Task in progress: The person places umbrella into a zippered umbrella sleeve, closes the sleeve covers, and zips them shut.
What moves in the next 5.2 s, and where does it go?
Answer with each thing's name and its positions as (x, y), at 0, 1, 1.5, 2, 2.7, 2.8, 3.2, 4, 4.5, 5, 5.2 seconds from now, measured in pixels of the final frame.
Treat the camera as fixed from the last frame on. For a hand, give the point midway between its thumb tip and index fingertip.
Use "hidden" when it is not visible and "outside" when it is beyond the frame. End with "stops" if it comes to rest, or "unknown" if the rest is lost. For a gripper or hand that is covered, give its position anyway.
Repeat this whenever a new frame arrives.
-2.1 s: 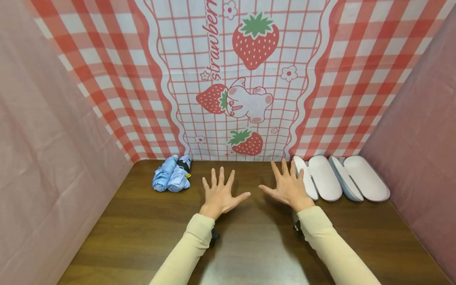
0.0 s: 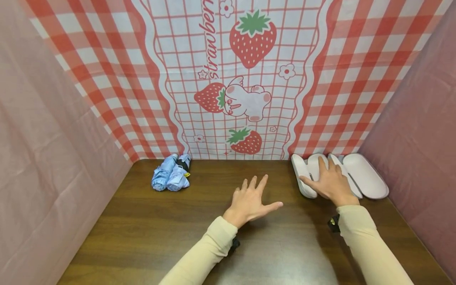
mint green zippered umbrella case: (313, 176) (313, 176) (314, 176) (309, 180) (300, 187) (299, 188) (295, 190) (288, 193) (284, 195) (275, 195) (270, 197)
left hand: (278, 188) (286, 193) (284, 193) (282, 192) (278, 192) (279, 193) (280, 192) (276, 193) (268, 193) (257, 194) (253, 194)
right hand: (313, 166) (333, 177) (336, 180) (333, 184) (326, 185) (325, 186) (319, 188) (309, 190) (306, 189) (297, 192) (292, 194)

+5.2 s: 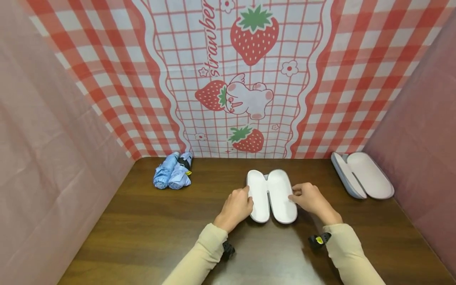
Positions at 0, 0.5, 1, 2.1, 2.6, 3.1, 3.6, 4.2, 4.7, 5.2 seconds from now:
mint green zippered umbrella case: (271, 196) (265, 199) (262, 200) (255, 201) (252, 202) stops
left hand: (254, 193) (248, 192) (244, 193) (238, 194) (235, 193) (234, 194) (233, 194) (233, 194) (233, 191) (223, 182)
right hand: (294, 193) (288, 196) (284, 197) (278, 198) (274, 198) (272, 198) (271, 199) (270, 196) stops

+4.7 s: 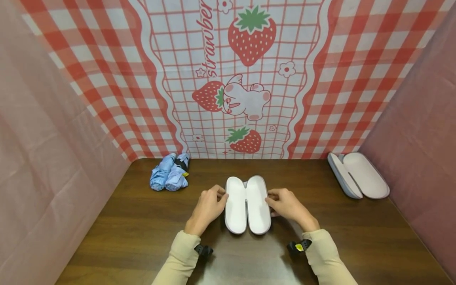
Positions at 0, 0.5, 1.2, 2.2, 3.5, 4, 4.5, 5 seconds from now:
left hand: (231, 192) (220, 183) (191, 178) (170, 169) (162, 170) (164, 173) (166, 176) (166, 177)

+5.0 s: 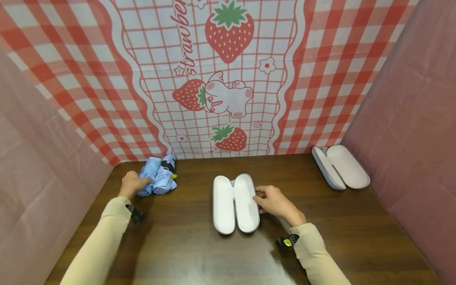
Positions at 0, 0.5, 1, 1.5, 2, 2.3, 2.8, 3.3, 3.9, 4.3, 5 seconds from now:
light blue folded umbrella: (148, 176) (148, 176) (147, 174) (144, 168) (157, 164) (166, 167) (181, 173) (193, 175) (207, 183) (218, 191) (222, 200)
left hand: (150, 180) (150, 179) (149, 176) (146, 169) (158, 166) (167, 167) (180, 173) (193, 177) (206, 184) (217, 192) (224, 197)

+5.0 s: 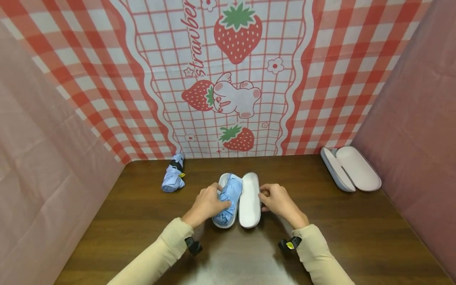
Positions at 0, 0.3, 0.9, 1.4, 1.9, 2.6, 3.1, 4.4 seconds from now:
left hand: (231, 196) (234, 194) (230, 194) (226, 195) (221, 192) (227, 199) (227, 201) (233, 192)
right hand: (263, 192) (262, 192) (263, 188) (259, 187) (253, 188) (247, 194) (244, 196) (240, 196)

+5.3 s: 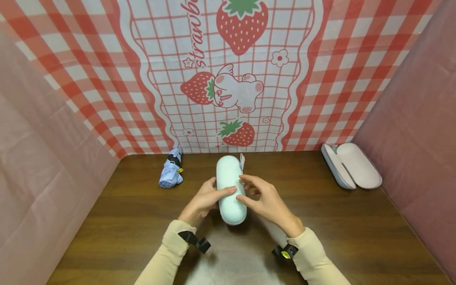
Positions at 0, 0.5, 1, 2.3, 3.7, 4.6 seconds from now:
mint green zippered umbrella case: (231, 190) (231, 190) (232, 190) (236, 188) (234, 183) (230, 180)
left hand: (236, 183) (236, 181) (237, 183) (240, 182) (238, 176) (234, 174)
right hand: (242, 187) (253, 178) (251, 180) (260, 179) (257, 175) (252, 175)

